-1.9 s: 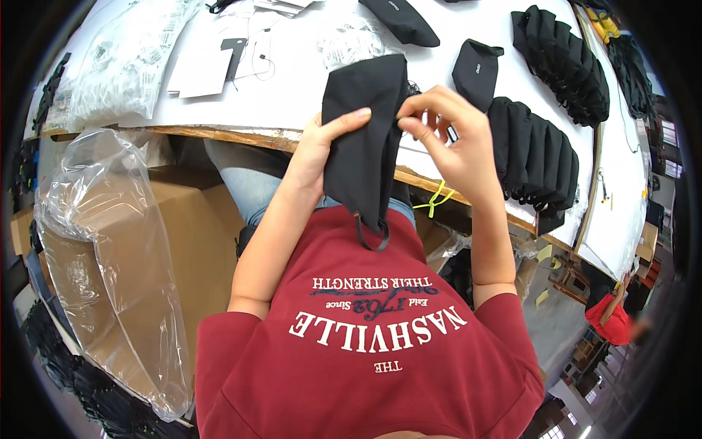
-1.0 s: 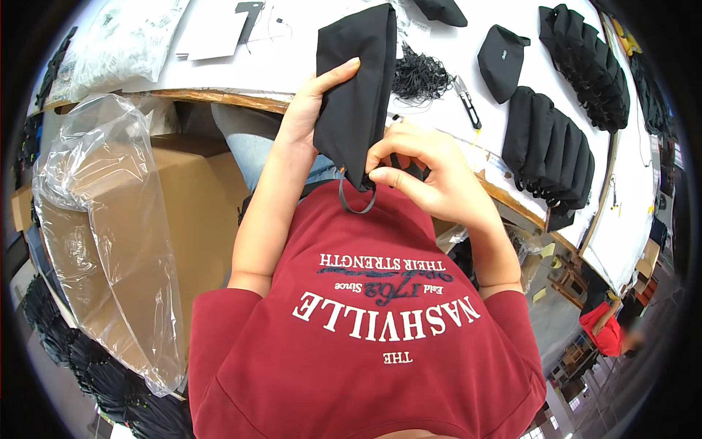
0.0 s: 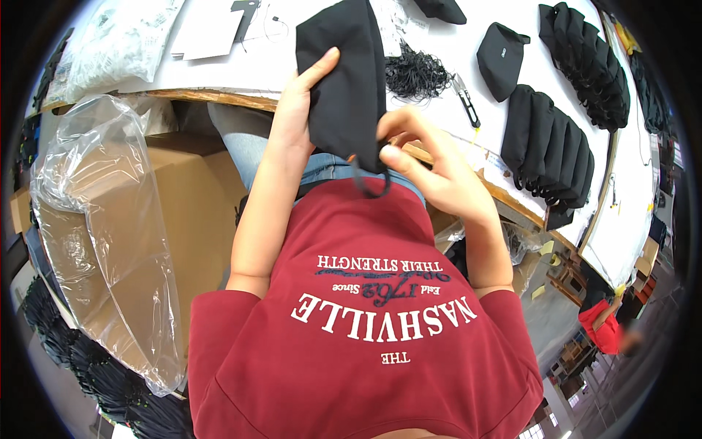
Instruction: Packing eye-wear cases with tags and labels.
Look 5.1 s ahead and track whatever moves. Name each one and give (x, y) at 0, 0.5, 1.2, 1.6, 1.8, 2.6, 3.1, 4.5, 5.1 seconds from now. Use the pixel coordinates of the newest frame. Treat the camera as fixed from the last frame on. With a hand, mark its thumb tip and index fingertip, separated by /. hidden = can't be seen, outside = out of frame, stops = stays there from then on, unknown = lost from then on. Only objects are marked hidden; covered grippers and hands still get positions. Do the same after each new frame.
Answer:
black zip pouch: (346, 88) (388, 84) (369, 129) (377, 143) (372, 141) (614, 187) (585, 180) (596, 182) (596, 182)
left hand: (335, 54)/(354, 55) (369, 231)/(378, 226) (323, 129)/(324, 111) (337, 147)/(342, 101) (323, 122)/(329, 93) (327, 103)/(343, 99) (304, 80)/(305, 72) (198, 36)/(185, 47) (210, 33)/(204, 22)
right hand: (382, 159)/(384, 141) (429, 117)/(437, 96) (445, 118)/(422, 95) (415, 133)/(415, 107) (413, 147)/(415, 123) (607, 213)/(617, 211) (589, 192)/(594, 189) (480, 134)/(486, 136) (458, 114)/(464, 108)

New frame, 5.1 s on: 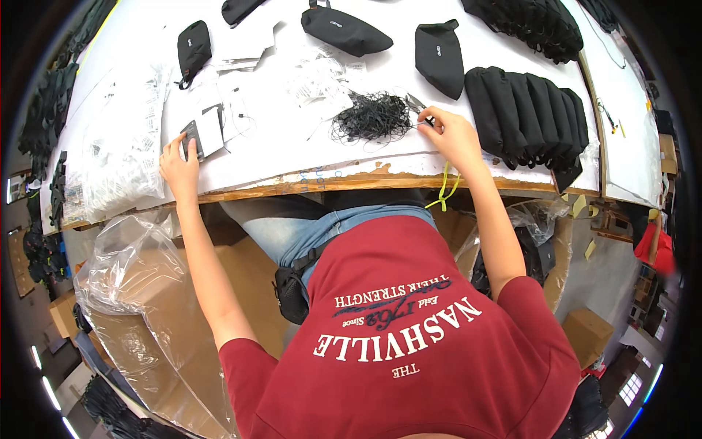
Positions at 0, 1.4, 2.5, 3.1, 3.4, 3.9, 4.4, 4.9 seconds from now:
black zip pouch: (346, 31) (346, 31) (346, 31) (374, 7) (321, 114) (310, 123) stops
black and white folding hang tag: (195, 139) (360, 148) (381, 171) (434, 204) (407, 199) (374, 188) (357, 202) (349, 205)
left hand: (191, 143)/(182, 135) (367, 148)/(363, 129) (379, 139)/(377, 141) (340, 12)/(335, 6) (307, 99)/(286, 87) (326, 186)/(319, 186) (328, 181)/(327, 175) (333, 180)/(330, 176)
right hand: (424, 128)/(427, 119) (383, 139)/(385, 143) (389, 140)/(387, 149) (429, 163)/(427, 178) (403, 173)/(398, 182) (352, 166)/(356, 162) (346, 185)/(344, 178) (349, 184)/(345, 176)

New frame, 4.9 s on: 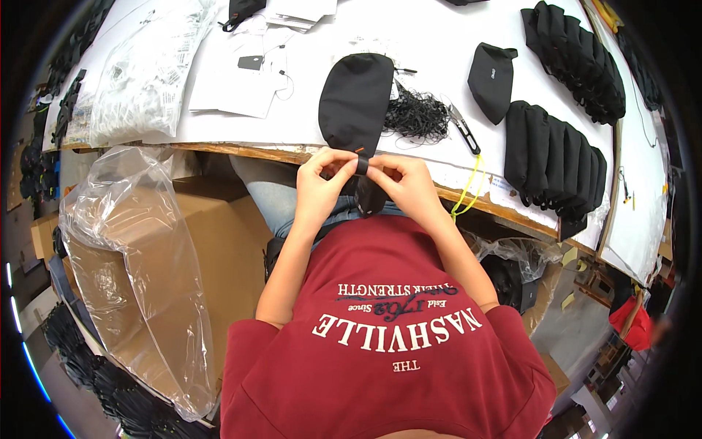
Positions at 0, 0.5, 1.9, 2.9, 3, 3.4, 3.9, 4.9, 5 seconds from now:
black zip pouch: (355, 104) (351, 104) (344, 116) (357, 176) (357, 179) (352, 182) (335, 171) (339, 194) (339, 202)
black and white folding hang tag: (370, 194) (396, 178) (384, 197) hidden hidden hidden (425, 165) (418, 204) (447, 170)
left hand: (357, 165)/(355, 159) (358, 166)/(357, 165) (373, 228)/(369, 226) (336, 188)/(346, 174) (335, 189)/(348, 174) (331, 193)/(343, 178) (317, 192)/(308, 185) (329, 210)/(321, 205) (326, 213)/(319, 208)
right hand: (371, 173)/(369, 164) (401, 158)/(396, 153) (378, 129)/(371, 137) (377, 163)/(388, 159) (377, 166)/(387, 161) (380, 169)/(380, 161) (440, 154)/(441, 156) (413, 222)/(406, 199) (445, 185)/(442, 167)

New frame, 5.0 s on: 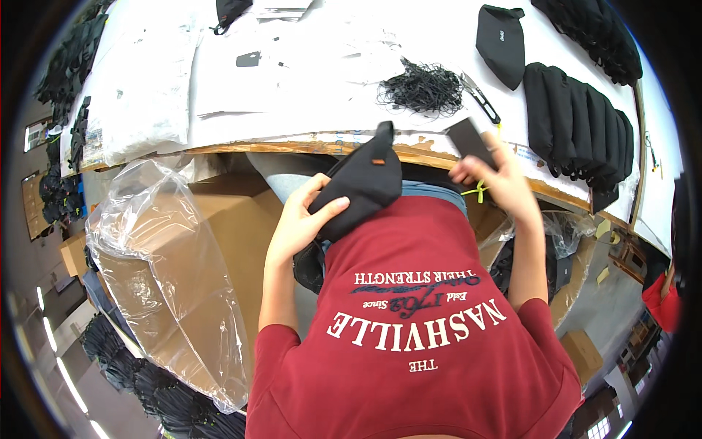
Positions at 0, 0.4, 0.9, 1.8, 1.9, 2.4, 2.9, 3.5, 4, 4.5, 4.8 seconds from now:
black zip pouch: (359, 187) (374, 195) (368, 168) (372, 162) (374, 160) (383, 107) (342, 100) (393, 161) (394, 175) (393, 176) (378, 160)
black and white folding hang tag: (469, 144) (431, 83) (414, 87) hidden hidden hidden hidden hidden hidden hidden hidden
left hand: (346, 200)/(339, 194) (359, 217)/(349, 209) (358, 193)/(351, 176) (362, 75)/(339, 66) (360, 75)/(339, 68) (363, 94)/(326, 59) (322, 92)/(318, 78) (389, 157)/(392, 127) (396, 106)/(404, 102) (411, 114)/(411, 109) (374, 81)/(385, 72)
right hand: (468, 161)/(464, 141) (440, 75)/(424, 90) (420, 88)/(438, 111) (412, 193)/(417, 180) (416, 191)/(420, 176) (428, 149)/(428, 132) (423, 159)/(419, 142) (435, 103)/(438, 89) (432, 117)/(435, 110) (444, 119)/(444, 114) (414, 180)/(415, 174)

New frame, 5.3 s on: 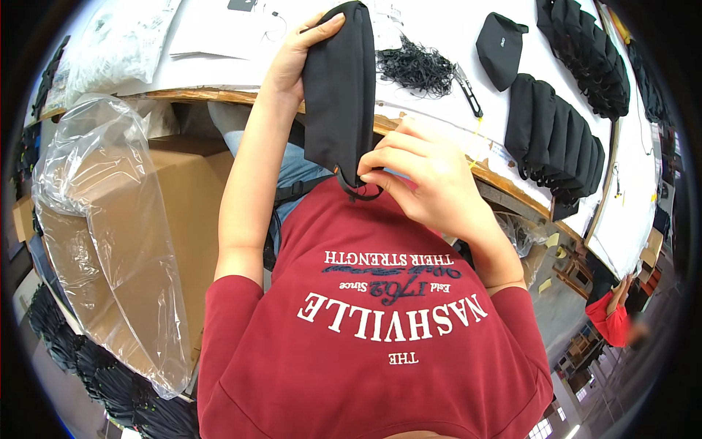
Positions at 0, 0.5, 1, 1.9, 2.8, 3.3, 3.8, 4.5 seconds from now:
black zip pouch: (340, 93) (352, 111) (330, 70) (388, 119) (594, 172) (595, 169) (607, 172) (607, 172)
black and white folding hang tag: (212, 34) (212, 34) (212, 34) (212, 34) (212, 34) (212, 34) (220, 41) (233, 43)
left hand: (340, 16)/(349, 12) (362, 34)/(376, 28) (292, 4)/(305, 2) (326, 115)/(317, 94) (362, 116)/(375, 122) (260, 46)/(265, 43) (233, 40)/(211, 25) (235, 43)/(209, 37)
right hand: (376, 175)/(376, 167) (390, 125)/(394, 118) (372, 143)/(380, 96) (440, 132)/(435, 106) (589, 181)/(593, 178) (587, 180)/(596, 176) (523, 106)/(524, 97) (362, 20)/(366, 19)

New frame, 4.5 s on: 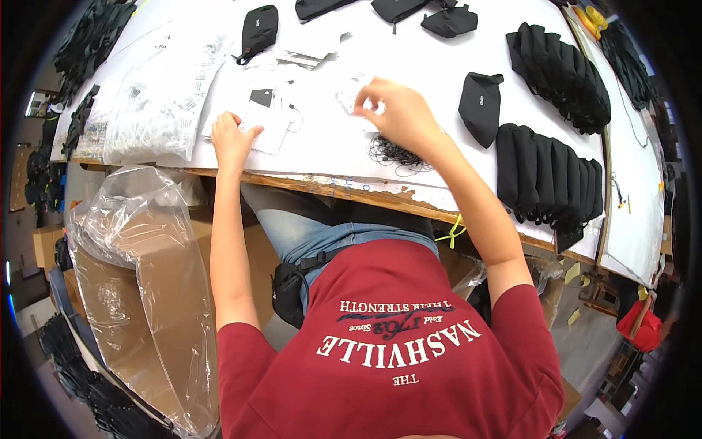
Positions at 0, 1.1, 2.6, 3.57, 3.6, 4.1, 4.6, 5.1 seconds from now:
black zip pouch: (479, 109) (479, 109) (479, 101) (358, 144) stops
black and white folding hang tag: (259, 130) (350, 172) (445, 189) (362, 214) (363, 214) (368, 206) stops
left hand: (260, 129)/(237, 122) (363, 167)/(354, 162) (464, 91)/(472, 85) (345, 205)/(344, 201) (346, 204)/(345, 200) (333, 198)/(331, 196) (360, 206)/(358, 200) (362, 203)/(359, 200)
right hand: (360, 110)/(364, 108) (387, 163)/(392, 159) (462, 188)/(457, 194) (366, 207)/(365, 202) (364, 209)/(363, 204) (388, 193)/(390, 187) (378, 191)/(379, 198) (375, 196)/(374, 201)

